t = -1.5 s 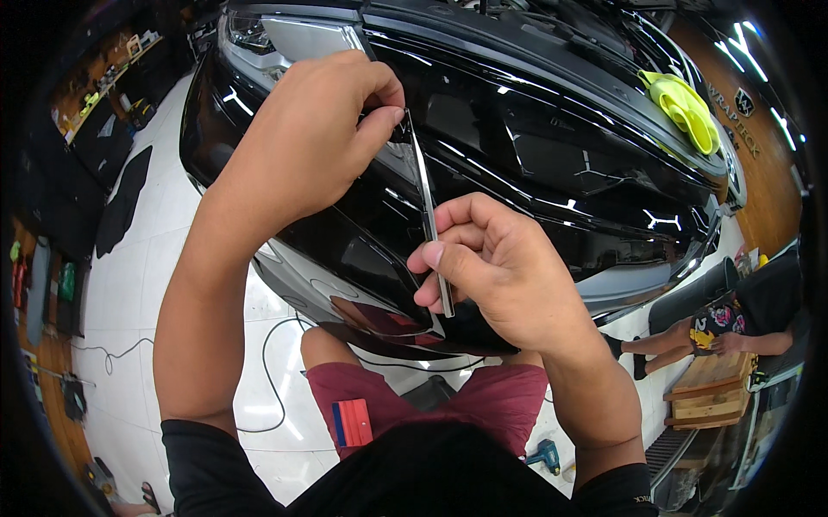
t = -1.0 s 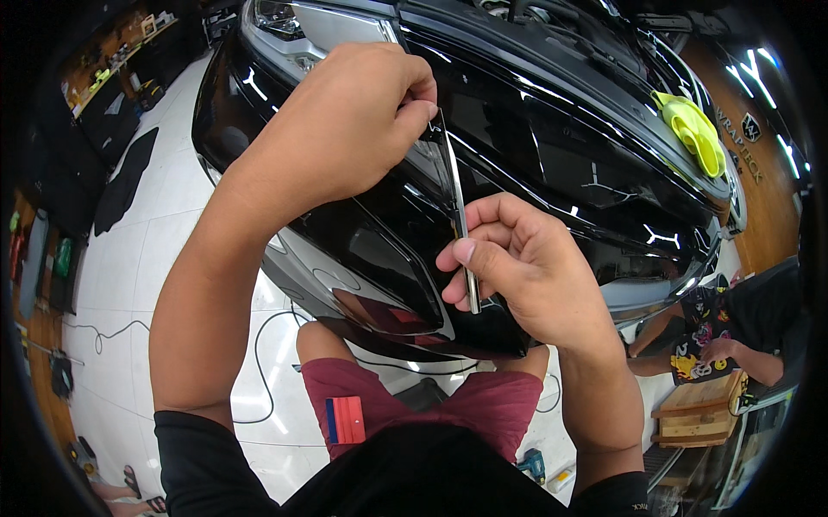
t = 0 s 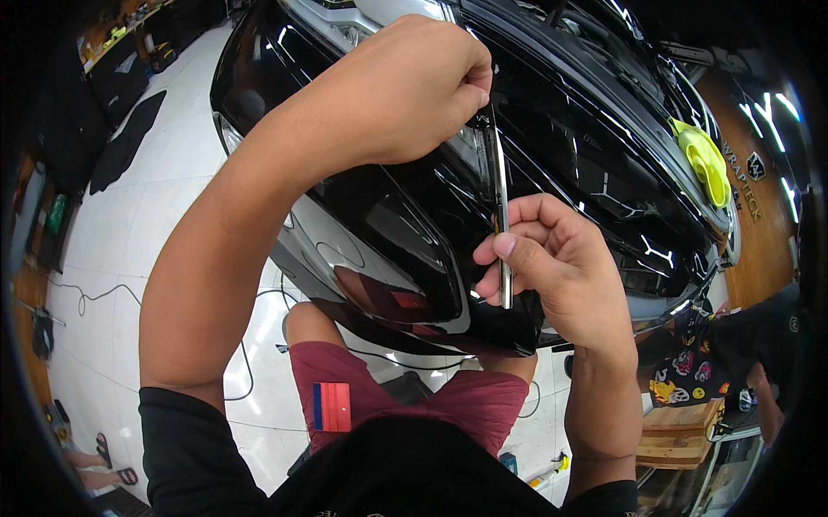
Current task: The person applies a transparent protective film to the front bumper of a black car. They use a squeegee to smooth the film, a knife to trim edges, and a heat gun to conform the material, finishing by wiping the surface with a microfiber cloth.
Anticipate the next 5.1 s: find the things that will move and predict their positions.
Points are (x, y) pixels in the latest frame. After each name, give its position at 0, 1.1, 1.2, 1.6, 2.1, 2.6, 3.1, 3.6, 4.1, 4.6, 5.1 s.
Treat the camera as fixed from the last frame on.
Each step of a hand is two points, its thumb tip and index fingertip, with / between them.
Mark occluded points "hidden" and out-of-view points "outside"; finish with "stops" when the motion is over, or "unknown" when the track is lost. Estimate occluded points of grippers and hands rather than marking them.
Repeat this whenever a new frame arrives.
slim silver utility knife: (501, 207) (509, 210) (508, 211) (509, 215) (539, 208) (508, 217) (510, 219) (513, 224) (643, 254) (524, 331) (335, 392)
small dark film scrap: (481, 114) (486, 114) (485, 115) (486, 116) (480, 123) (480, 121) (481, 122) (477, 122) (197, 232) (211, 367) (258, 486)
left hand: (477, 95)/(462, 83) (477, 84)/(466, 91) (475, 85)/(464, 92) (473, 85)/(465, 92) (462, 115)/(456, 106) (464, 109)/(456, 98) (463, 108)/(454, 99) (455, 115)/(445, 104) (209, 220)/(205, 225) (217, 384)/(205, 369) (259, 442)/(246, 426)
right hand: (503, 238)/(496, 225) (506, 237)/(501, 226) (507, 238)/(501, 228) (506, 241)/(502, 230) (537, 248)/(530, 228) (512, 253)/(504, 238) (513, 254)/(507, 240) (516, 265)/(510, 248) (635, 299)/(606, 283) (517, 373)/(497, 341) (331, 410)/(324, 403)

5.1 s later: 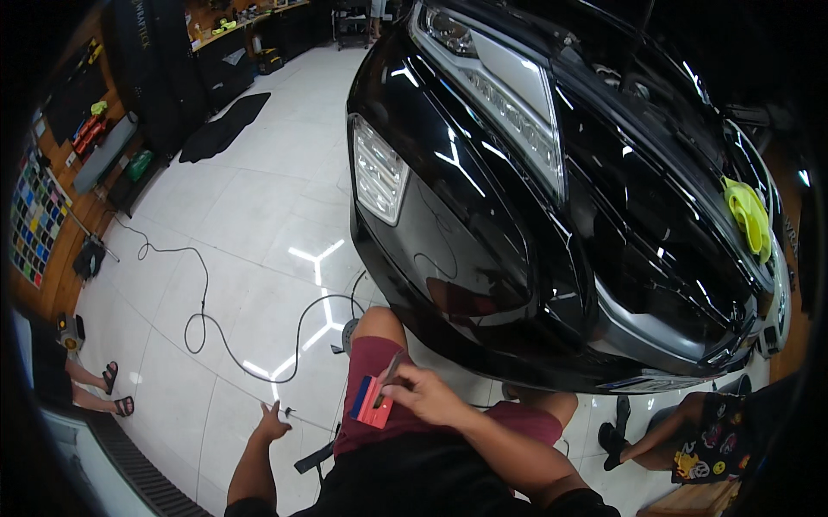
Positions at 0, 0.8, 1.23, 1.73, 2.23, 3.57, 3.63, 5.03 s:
slim silver utility knife: (389, 376) (310, 347) (312, 336) (357, 320) (358, 322) (269, 263) (283, 245) (640, 432)
red squeegee with blue edge: (371, 403) (362, 413) (485, 308) (575, 178) (569, 164) (597, 416) (569, 437) hidden
left hand: (283, 423)/(275, 406) (312, 359)/(320, 360) (317, 340)/(325, 340) (356, 328)/(365, 331) (358, 329)/(366, 332) (291, 284)/(298, 279) (291, 262)/(300, 254) (715, 303)/(724, 308)
right hand: (381, 391)/(375, 384) (369, 422)/(348, 399) (505, 339)/(499, 310) (590, 225)/(591, 182) (588, 217)/(589, 174) (624, 411)/(622, 389) (567, 440)/(565, 418) (637, 429)/(633, 421)

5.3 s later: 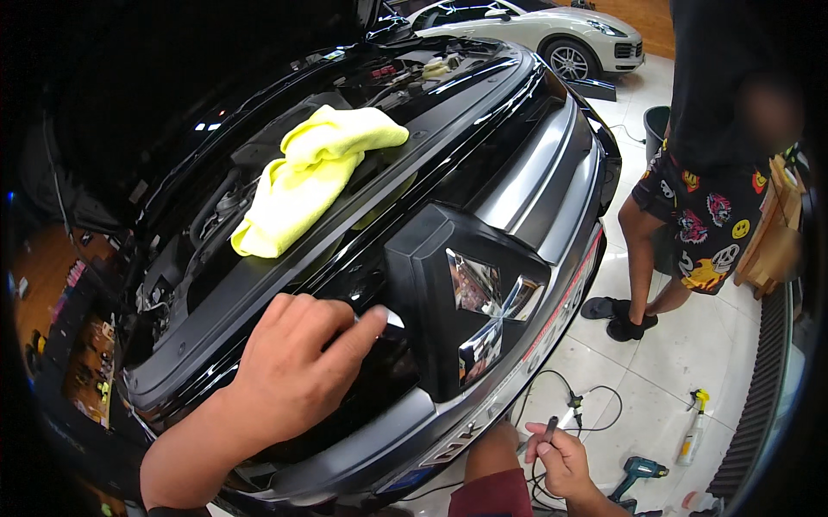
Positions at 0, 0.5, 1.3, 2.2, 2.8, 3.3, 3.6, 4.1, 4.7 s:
slim silver utility knife: (547, 437) (402, 497) (173, 325) (174, 333) (119, 346) (526, 478) (585, 409) (573, 400) (575, 386)
red squeegee with blue edge: hidden outside (547, 511) (376, 324) (528, 443) (562, 488) stops
left hand: (348, 351)/(377, 324) outside/(373, 506) (164, 338)/(166, 333) (158, 349)/(158, 342) (127, 373)/(130, 363) (509, 498)/(513, 484) (480, 432)/(486, 409) (368, 340)/(381, 310) (341, 341)/(362, 313)
right hand: (544, 443)/(530, 429) outside/(395, 483) (535, 507)/(564, 465) (410, 331)/(417, 310) (532, 465)/(519, 417) (538, 493)/(527, 469) (576, 418)/(548, 405) (563, 405)/(544, 408) (571, 413)/(569, 386)

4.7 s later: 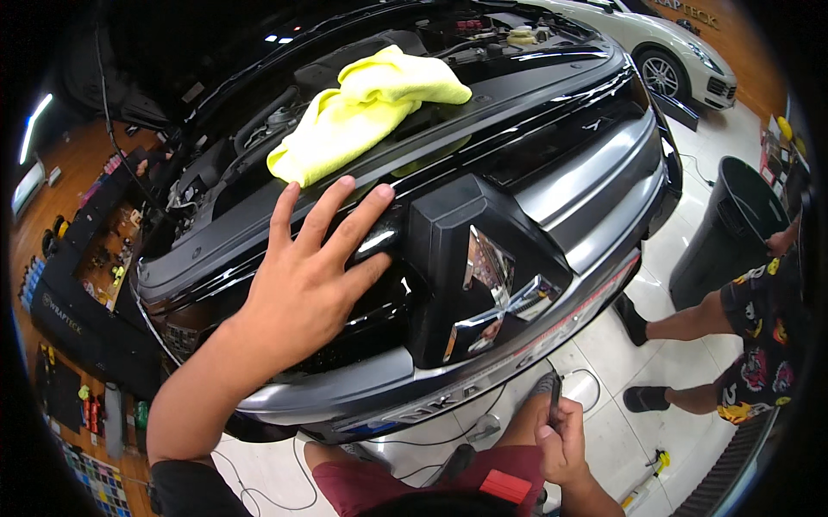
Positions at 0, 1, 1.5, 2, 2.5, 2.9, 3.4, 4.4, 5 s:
slim silver utility knife: (554, 403) (444, 296) (425, 285) (416, 291) (428, 296) (443, 311) (439, 320) (466, 330) (440, 378)
left hand: (343, 287)/(371, 265) (318, 271)/(343, 252) (343, 285)/(367, 240) (347, 276)/(357, 240) (346, 269)/(359, 243) (338, 269)/(354, 251) (373, 257)/(400, 238) (387, 274)/(410, 274) (405, 264)/(409, 256)
right hand: (539, 427)/(548, 401) (484, 346)/(474, 319) (459, 339)/(444, 310) (448, 343)/(432, 314) (468, 351)/(445, 320) (482, 376)/(452, 339) (475, 379)/(447, 341) (469, 357)/(488, 340) (429, 372)/(444, 379)

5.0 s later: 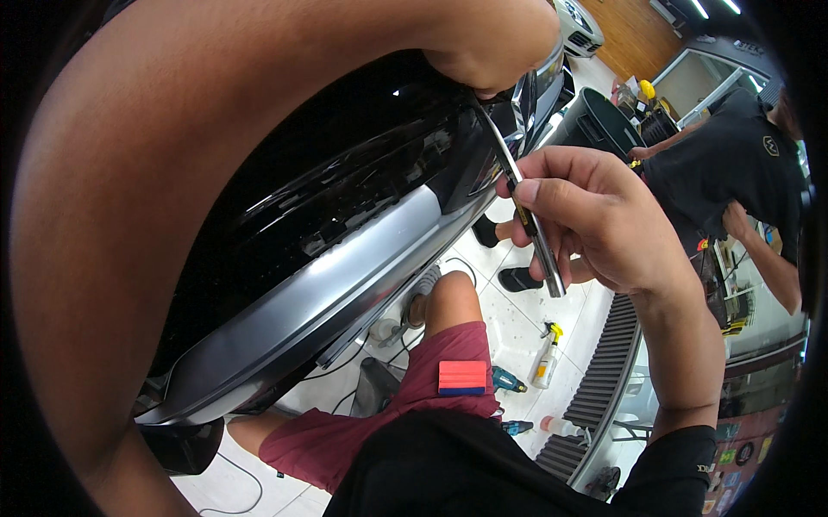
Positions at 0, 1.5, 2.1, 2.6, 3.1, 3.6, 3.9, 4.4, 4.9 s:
slim silver utility knife: (521, 196) (519, 209) (568, 150) (467, 97) (473, 10) outside (639, 23) (583, 285) (471, 329)
left hand: (464, 67)/(449, 66) (484, 60)/(476, 64) (459, 80)/(477, 54) (438, 168)/(430, 84) (432, 166)/(434, 85) (436, 160)/(431, 83) (447, 160)/(441, 83) outside outside
right hand: (522, 186)/(508, 205) (524, 189)/(498, 203) (561, 179)/(540, 169) (473, 116)/(477, 89) (485, 34)/(496, 29) (495, 24)/(511, 18) (613, 17)/(612, 18) (579, 288)/(580, 294) (468, 337)/(468, 328)

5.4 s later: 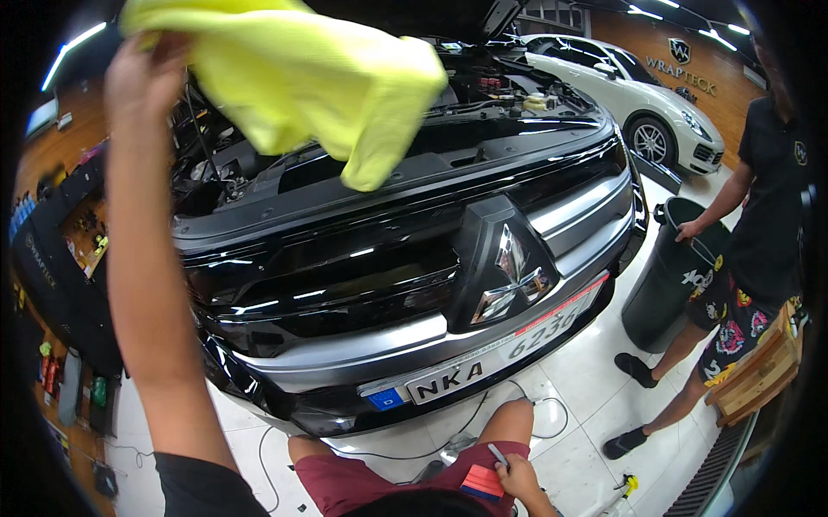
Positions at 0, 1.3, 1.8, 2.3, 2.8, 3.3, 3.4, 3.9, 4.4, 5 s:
slim silver utility knife: (501, 458) (523, 444) (488, 469) (467, 462) (474, 461) hidden hidden hidden (405, 478) (410, 475)
red squeegee with blue edge: (483, 482) (483, 482) (483, 482) (483, 482) (483, 482) (483, 482) (483, 482) (463, 479) (554, 394) (497, 255)
yellow microfiber cloth: (304, 78) (330, 337) (362, 333) (256, 350) (396, 324) (337, 505) (350, 488) (346, 483) hidden hidden
left hand: (122, 40)/(137, 28) (335, 347)/(322, 307) (435, 297)/(421, 260) (263, 350)/(261, 310) (447, 311)/(442, 275) outside/(336, 515) (335, 514)/(338, 495) (347, 495)/(355, 490) (393, 486)/(398, 483) (395, 482)/(404, 479)
right hand: (491, 466)/(497, 464) (516, 453)/(521, 452) (484, 477)/(490, 473) (465, 471)/(475, 469) (471, 468)/(482, 468) (437, 482)/(435, 476) (386, 492)/(385, 486) (444, 489)/(457, 467) (486, 401)/(491, 380) (465, 278)/(464, 263)

